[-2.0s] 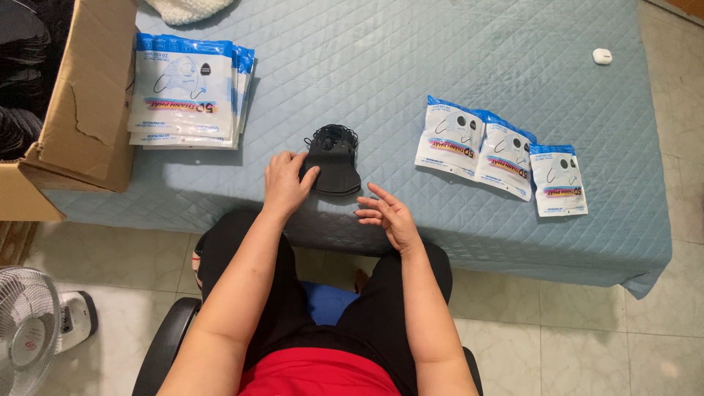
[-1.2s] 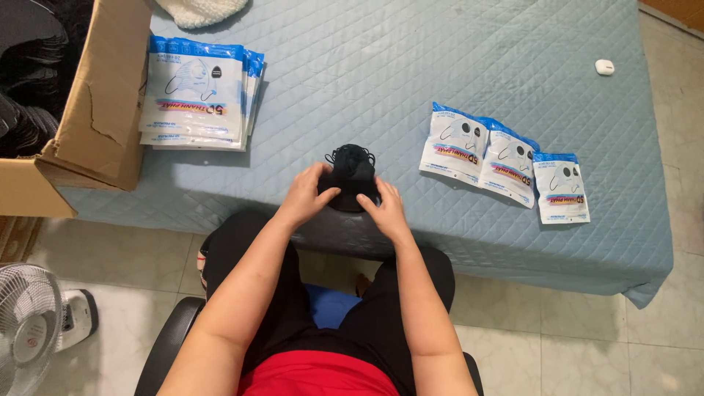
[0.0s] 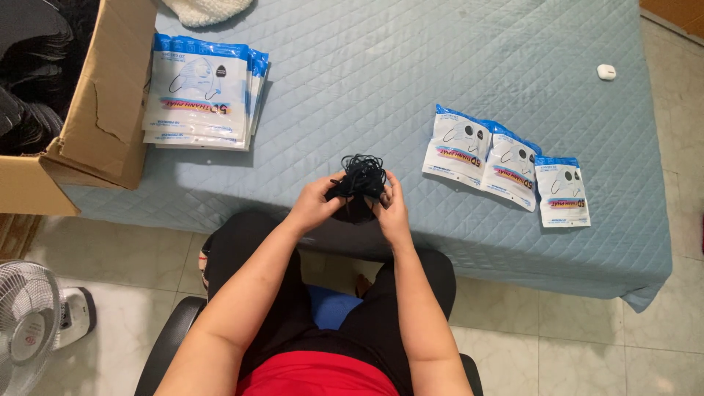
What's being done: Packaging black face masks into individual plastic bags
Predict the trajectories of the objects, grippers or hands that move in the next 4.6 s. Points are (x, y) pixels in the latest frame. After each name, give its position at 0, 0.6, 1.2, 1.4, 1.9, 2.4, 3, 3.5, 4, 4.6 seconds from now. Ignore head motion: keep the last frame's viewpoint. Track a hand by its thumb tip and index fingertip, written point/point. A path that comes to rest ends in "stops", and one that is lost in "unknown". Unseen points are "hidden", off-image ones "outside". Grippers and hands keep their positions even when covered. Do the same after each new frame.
stack of black face masks: (357, 187) (352, 198) (368, 211) (371, 210) (352, 189) (324, 149) (318, 155) (330, 157) (333, 172) (345, 190)
blue and white plastic mask bag: (197, 90) (197, 90) (197, 90) (197, 90) (197, 90) (197, 90) (197, 90) (194, 67) (371, 91) (367, 152)
left hand: (351, 196)/(353, 175) (353, 200)/(352, 176) (363, 232)/(373, 193) (352, 221)/(375, 194) (355, 195)/(353, 177) (334, 149)/(329, 138) (311, 146)/(306, 136) (322, 162)/(317, 153) (331, 177)/(326, 154) (339, 194)/(343, 169)
right hand: (363, 198)/(383, 171) (360, 213)/(360, 198) (371, 206)/(372, 189) (375, 207)/(376, 194) (361, 188)/(366, 176) (307, 135)/(317, 112) (224, 136)/(211, 109) (240, 100)/(238, 97) (405, 121)/(405, 122) (372, 188)/(370, 180)

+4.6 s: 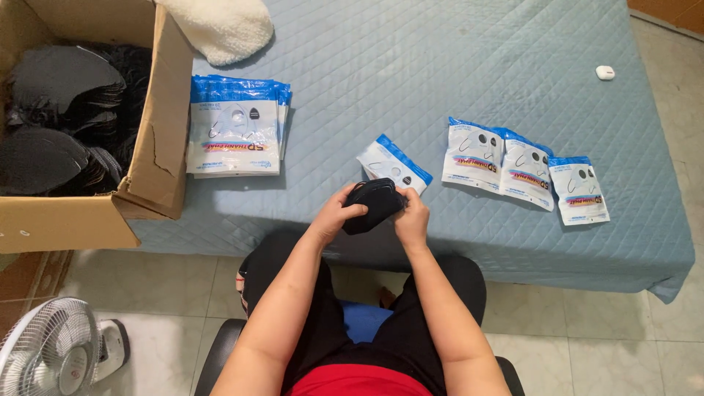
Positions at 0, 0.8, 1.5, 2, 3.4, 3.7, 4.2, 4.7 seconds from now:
stack of black face masks: (373, 205) (375, 216) (367, 220) (371, 216) hidden hidden hidden hidden
left hand: (368, 210)/(369, 185) (371, 218)/(378, 193) (367, 208)/(365, 197) (368, 197)/(363, 189) (380, 205)/(374, 201) (375, 203)/(368, 202) (378, 209)/(369, 207) (382, 218)/(384, 213)
right hand: (397, 201)/(395, 194) (403, 200)/(403, 202) (385, 209)/(386, 209) (387, 207)/(388, 207) (381, 211)/(382, 209) (377, 213)/(379, 211) (382, 214)/(384, 212) (405, 208)/(405, 205)

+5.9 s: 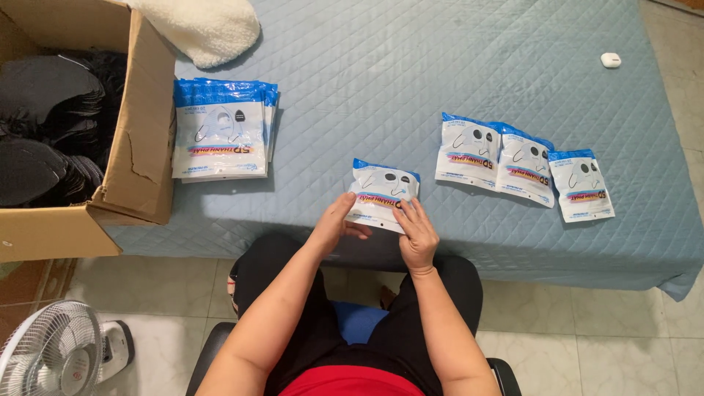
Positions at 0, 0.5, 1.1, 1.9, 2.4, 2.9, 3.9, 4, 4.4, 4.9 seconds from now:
blue and white plastic mask bag: (384, 196) (387, 192) (406, 202) (396, 226) (392, 225) (394, 223) (423, 216) (446, 210) (582, 194) (585, 187)
left hand: (355, 193)/(360, 194) (367, 207)/(363, 194) (358, 198)/(353, 190) (361, 203)/(354, 203) (355, 198)/(354, 201) (350, 195)/(352, 201) (346, 190)/(351, 194) stops
right hand: (408, 221)/(393, 211) (428, 214)/(411, 203) (422, 214)/(424, 213) (410, 214)/(406, 221) (411, 211)/(411, 223) (408, 210)/(408, 220) (424, 209)/(419, 212) (444, 210)/(440, 209) (574, 205)/(580, 204) (577, 205)/(592, 209)

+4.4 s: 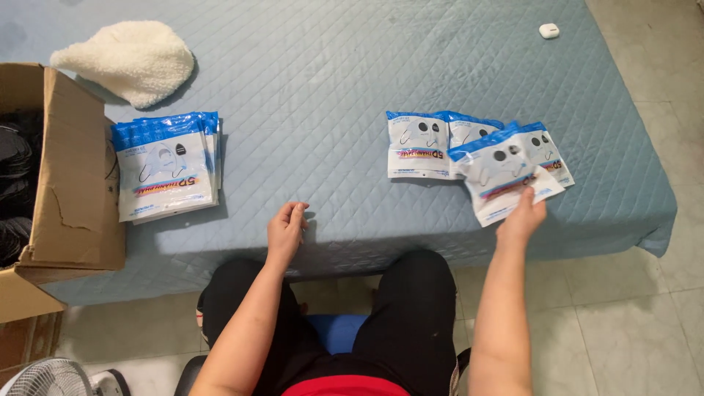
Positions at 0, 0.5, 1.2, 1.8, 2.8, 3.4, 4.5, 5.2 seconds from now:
blue and white plastic mask bag: (506, 173) (526, 164) (531, 152) (541, 146) stops
stack of black face masks: outside outside outside outside (156, 70) outside (209, 167) (378, 207)
left hand: (300, 204)/(308, 207) (298, 205)/(306, 207) (302, 205)/(309, 207) (354, 201)/(359, 203) (178, 56)/(156, 40) (11, 138)/outside (155, 185)/(135, 126) (362, 234)/(374, 226)
right hand: (526, 181)/(532, 179) (537, 179)/(553, 180) (551, 167)/(563, 183) (384, 191)/(379, 188) (392, 203)/(390, 199) (326, 198)/(324, 193) (366, 199)/(354, 211) (407, 192)/(381, 197)

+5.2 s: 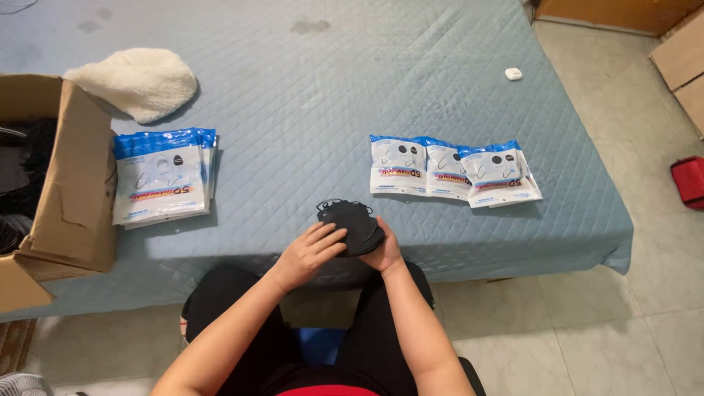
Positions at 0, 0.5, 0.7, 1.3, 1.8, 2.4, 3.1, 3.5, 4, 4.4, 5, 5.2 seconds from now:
stack of black face masks: (351, 227) (339, 218) (340, 217) (338, 216) (341, 215) (355, 209) (346, 217) (342, 218) (341, 218) (343, 216) (358, 206) (354, 209)
single black face mask: hidden hidden hidden hidden (329, 213) (297, 206) (299, 206) (291, 202) (291, 202) (291, 202) hidden hidden
single black face mask: hidden hidden hidden hidden hidden hidden hidden hidden hidden (330, 217) (299, 207) (299, 208)
left hand: (335, 251)/(346, 244) (322, 224)/(312, 194) (327, 221)/(320, 196) (319, 220)/(310, 209) (305, 216)/(304, 212) (278, 214)/(275, 202) (300, 211)/(294, 201) (319, 223)/(312, 210) (315, 223)/(311, 218) (305, 218)/(306, 213) (277, 213)/(278, 206) (277, 214)/(277, 206)
right hand: (379, 213)/(355, 217) (362, 216)/(350, 216) (358, 215)/(347, 215) (353, 224)/(348, 214) (354, 222)/(350, 213) (374, 214)/(362, 208) (355, 223)/(351, 212) (354, 227)/(351, 215) (353, 225)/(350, 216) (354, 225)/(351, 214) (371, 214)/(366, 205) (373, 214)/(365, 206)

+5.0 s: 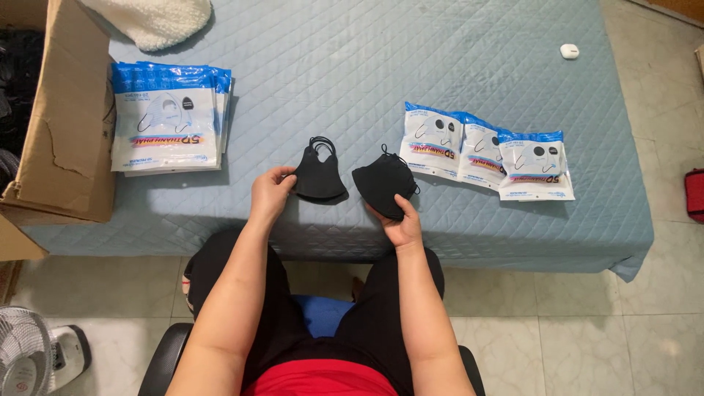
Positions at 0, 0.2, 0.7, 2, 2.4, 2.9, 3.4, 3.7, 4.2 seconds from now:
stack of black face masks: (385, 185) (380, 187) (373, 189) (372, 191) (387, 184) (378, 187) (366, 191) (358, 195) (367, 190)
single black face mask: hidden hidden hidden (348, 193) (318, 176) (320, 179) (326, 186) stops
left hand: (296, 180)/(297, 172) (295, 181)/(296, 172) (297, 181)/(290, 168) (320, 192)/(320, 183) (294, 177)/(294, 170) (296, 179)/(293, 173) (323, 214)/(310, 156) (321, 212)/(313, 158) (311, 202)/(315, 160)
right hand: (396, 194)/(392, 184) (398, 195)/(390, 185) (386, 199)/(382, 191) (378, 200)/(378, 191) (396, 192)/(393, 184) (389, 197)/(386, 187) (378, 203)/(372, 190) (372, 206)/(368, 192) (380, 200)/(372, 191)

